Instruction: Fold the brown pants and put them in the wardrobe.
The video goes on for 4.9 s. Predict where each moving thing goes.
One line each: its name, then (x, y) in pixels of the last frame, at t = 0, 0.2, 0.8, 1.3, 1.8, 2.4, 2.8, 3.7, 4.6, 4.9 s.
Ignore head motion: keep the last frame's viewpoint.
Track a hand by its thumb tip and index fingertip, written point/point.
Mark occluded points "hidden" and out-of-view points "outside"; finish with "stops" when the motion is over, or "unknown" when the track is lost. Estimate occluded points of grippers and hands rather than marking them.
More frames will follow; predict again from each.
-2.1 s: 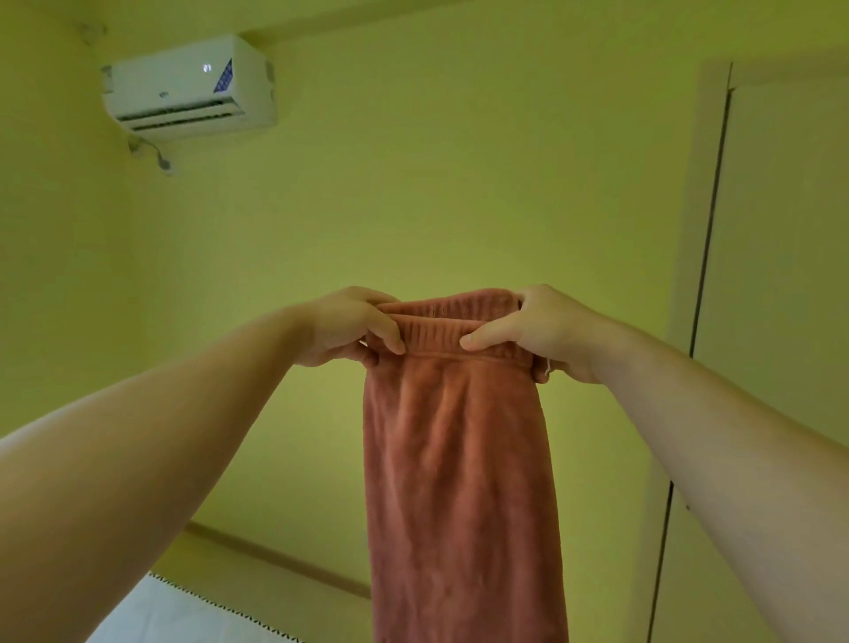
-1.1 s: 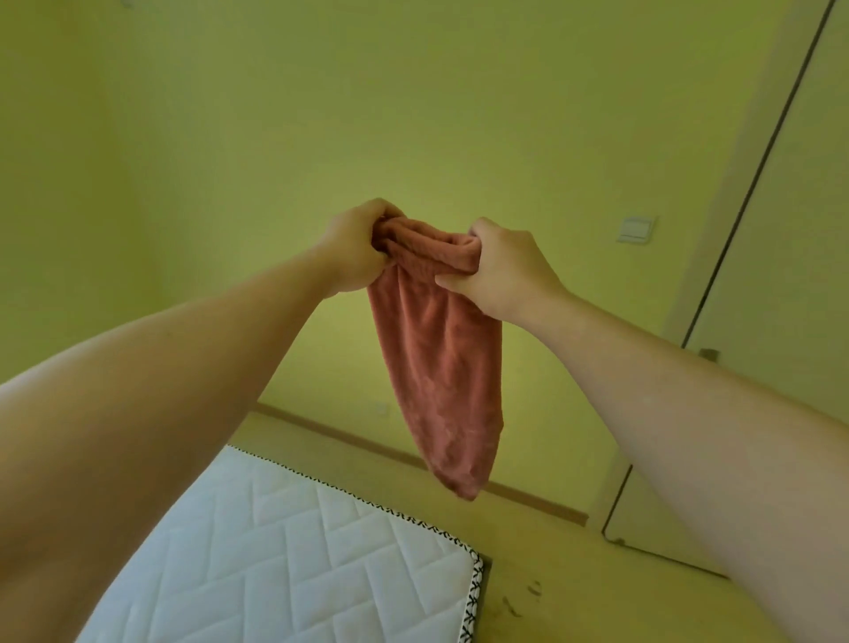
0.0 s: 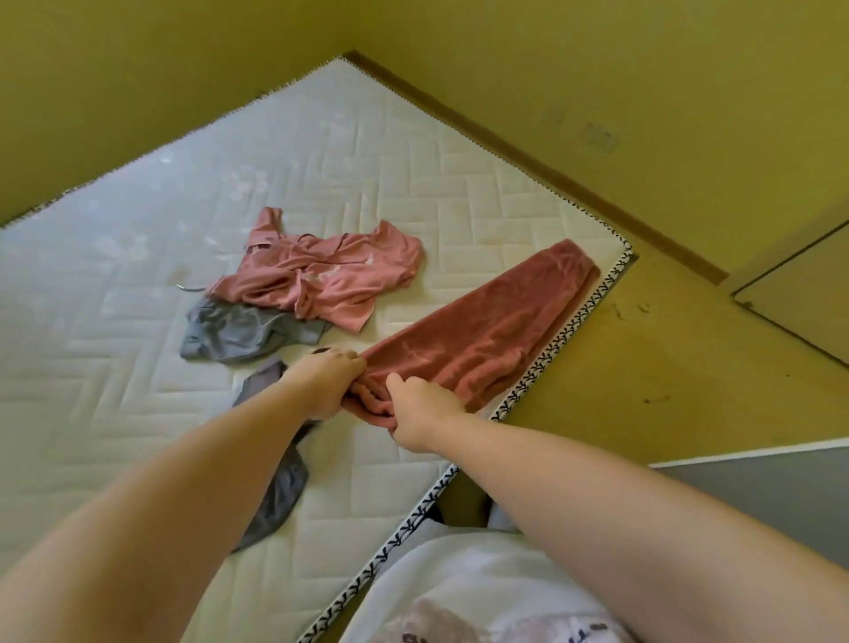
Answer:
reddish-brown pants: (478, 331) (445, 370) (459, 362) (504, 317) (511, 316) (522, 317) (522, 310) (512, 311) (558, 205) (542, 248)
left hand: (344, 396)/(354, 382) (309, 439)/(306, 439) (368, 361)/(388, 353) (506, 261)/(515, 254) (520, 276)/(527, 276) (533, 281)/(534, 283) (530, 277)/(526, 279) (518, 258)/(520, 259) (520, 237)/(532, 212) (504, 287)/(513, 272)
right hand: (394, 420)/(397, 397) (347, 476)/(350, 462) (419, 398)/(425, 387) (532, 293)/(537, 287) (538, 291)/(538, 286) (547, 296)/(544, 294) (549, 294)/(545, 295) (547, 277)/(545, 278) (554, 249)/(555, 224) (537, 296)/(534, 278)

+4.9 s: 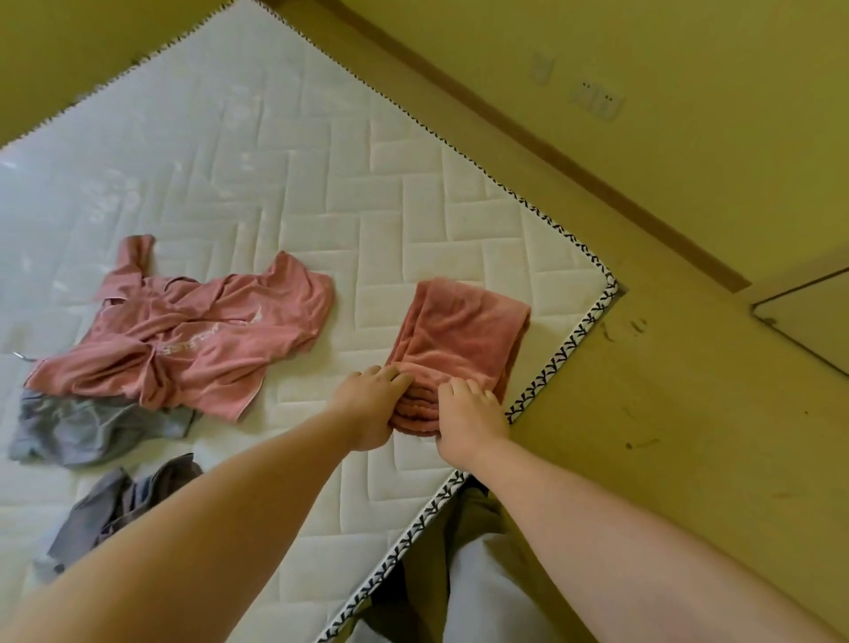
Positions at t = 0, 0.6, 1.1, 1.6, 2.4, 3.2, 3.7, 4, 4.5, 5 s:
reddish-brown pants: (455, 345) (386, 483) (440, 438) (417, 445) (413, 467) (422, 465) (420, 507) outside outside hidden
right hand: (439, 426)/(441, 392) (435, 430)/(427, 398) (474, 374)/(474, 364) (418, 514)/(416, 452) (412, 503)/(421, 536) (412, 482)/(411, 498) (432, 517)/(413, 521) outside outside unknown

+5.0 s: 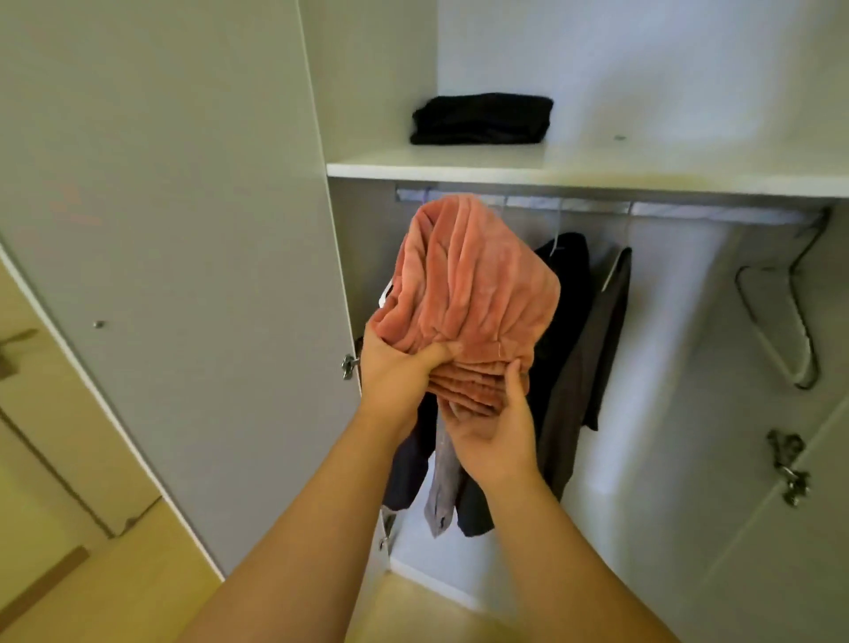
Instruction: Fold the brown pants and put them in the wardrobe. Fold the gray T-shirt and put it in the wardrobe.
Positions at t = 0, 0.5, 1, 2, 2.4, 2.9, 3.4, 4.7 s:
reddish-brown pants: (467, 292) (657, 74) (657, 112) (641, 104) (619, 105) (625, 104) (625, 102) hidden
left hand: (465, 348)/(418, 298) (574, 139)/(522, 111) (625, 91)/(634, 90) (613, 122)/(644, 77) (590, 126)/(612, 87) (597, 124)/(613, 96) (595, 135)/(621, 93) (183, 483)/(203, 539)
right hand: (509, 366)/(478, 355) (668, 162)/(672, 195) (684, 112)/(759, 99) (623, 137)/(645, 101) (633, 125)/(640, 102) (627, 131)/(645, 104) (640, 134)/(652, 101) (182, 405)/(257, 412)

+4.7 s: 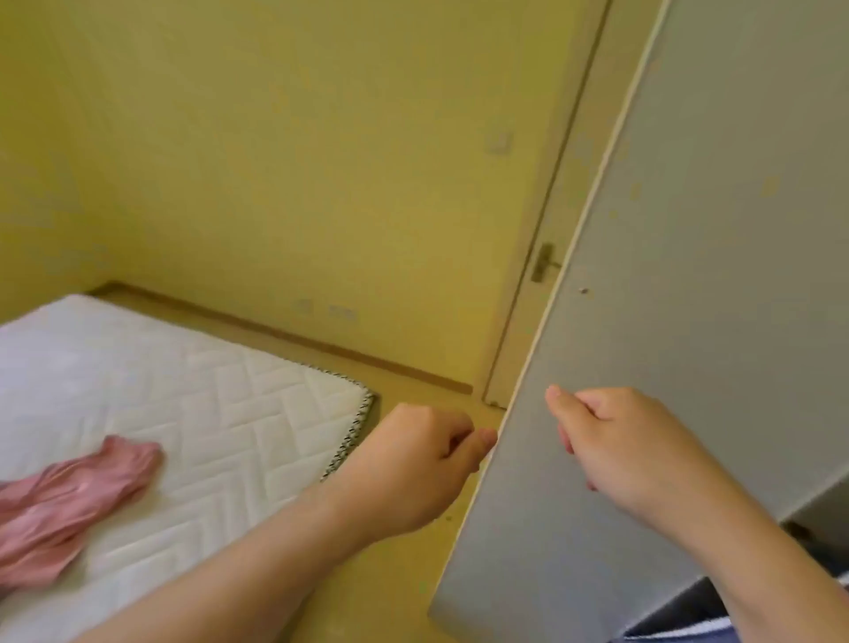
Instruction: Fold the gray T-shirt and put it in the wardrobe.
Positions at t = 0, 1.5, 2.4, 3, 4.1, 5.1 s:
gray printed T-shirt: hidden outside outside outside (142, 419) (30, 495)
left hand: (494, 426)/(466, 467) outside outside outside (90, 387)/(116, 386) (11, 599)/(80, 493)
right hand: (547, 386)/(581, 448) outside outside (56, 317)/(53, 312) (144, 275)/(140, 275) outside

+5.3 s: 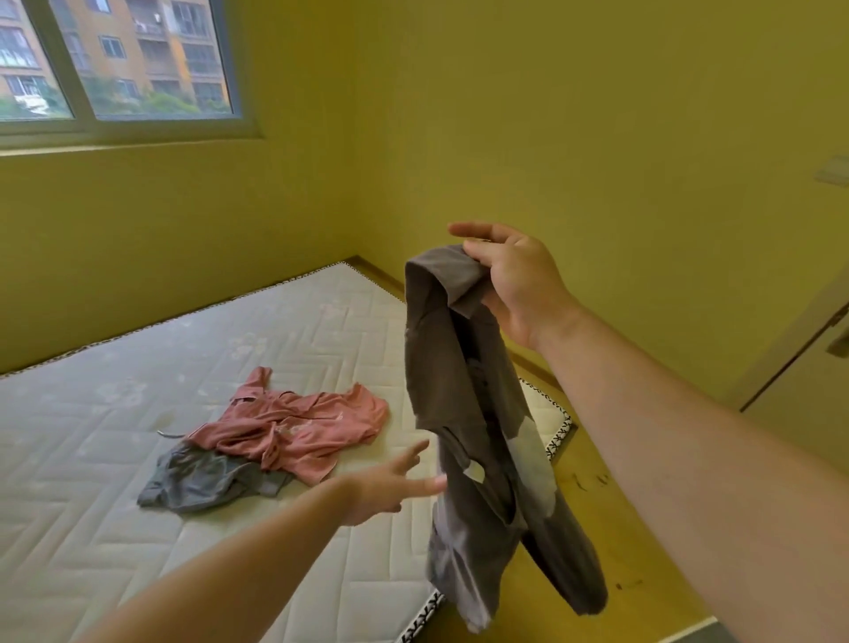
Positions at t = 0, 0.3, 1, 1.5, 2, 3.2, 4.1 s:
gray printed T-shirt: (484, 431) (462, 413) (421, 441) (431, 384) (444, 388) (388, 442) (392, 417)
left hand: (454, 485)/(434, 444) (404, 410)/(422, 403) (386, 364)/(388, 355) (372, 351)/(365, 302) (391, 438)/(395, 437) (336, 338)/(354, 331) (367, 351)/(352, 329)
right hand: (465, 250)/(448, 236) (459, 276)/(463, 249) (508, 368)/(523, 371) (461, 288)/(453, 305) (500, 235)/(486, 241) (392, 356)/(398, 378) (488, 370)/(502, 375)

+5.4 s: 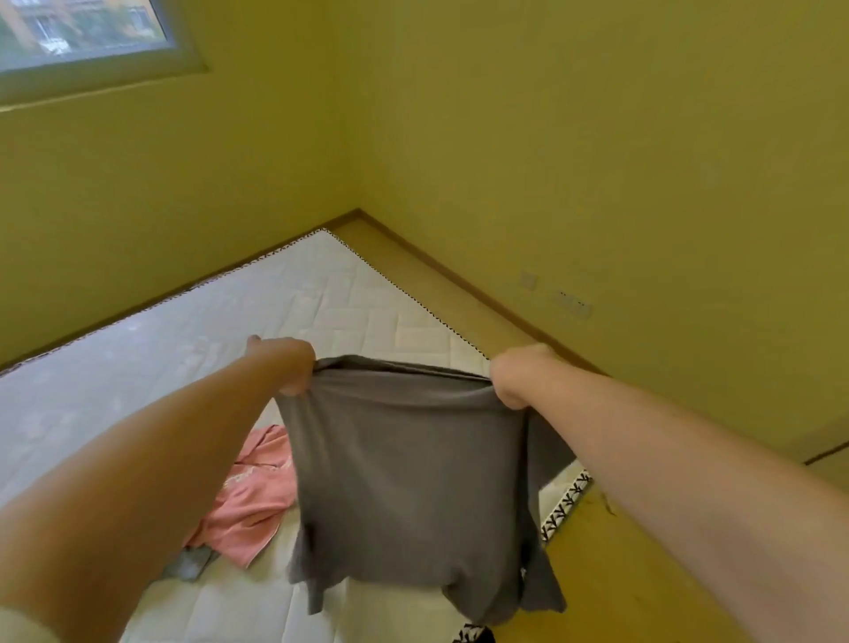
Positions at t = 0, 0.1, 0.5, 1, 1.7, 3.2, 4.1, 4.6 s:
gray printed T-shirt: (414, 477) (427, 445) (437, 303) (429, 425) (430, 496) (480, 441) (485, 422) (445, 451)
left hand: (291, 379)/(293, 383) (289, 340)/(299, 348) (284, 278)/(300, 269) (324, 500)/(342, 483) (347, 639)/(339, 631) (518, 363)/(515, 366) (550, 357)/(541, 362) (452, 430)/(441, 425)
right hand: (519, 395)/(514, 390) (522, 343)/(511, 347) (553, 276)/(538, 260) (512, 480)/(504, 475) (516, 626)/(508, 622) (543, 410)/(543, 412) (552, 419)/(554, 417) (499, 455)/(502, 457)

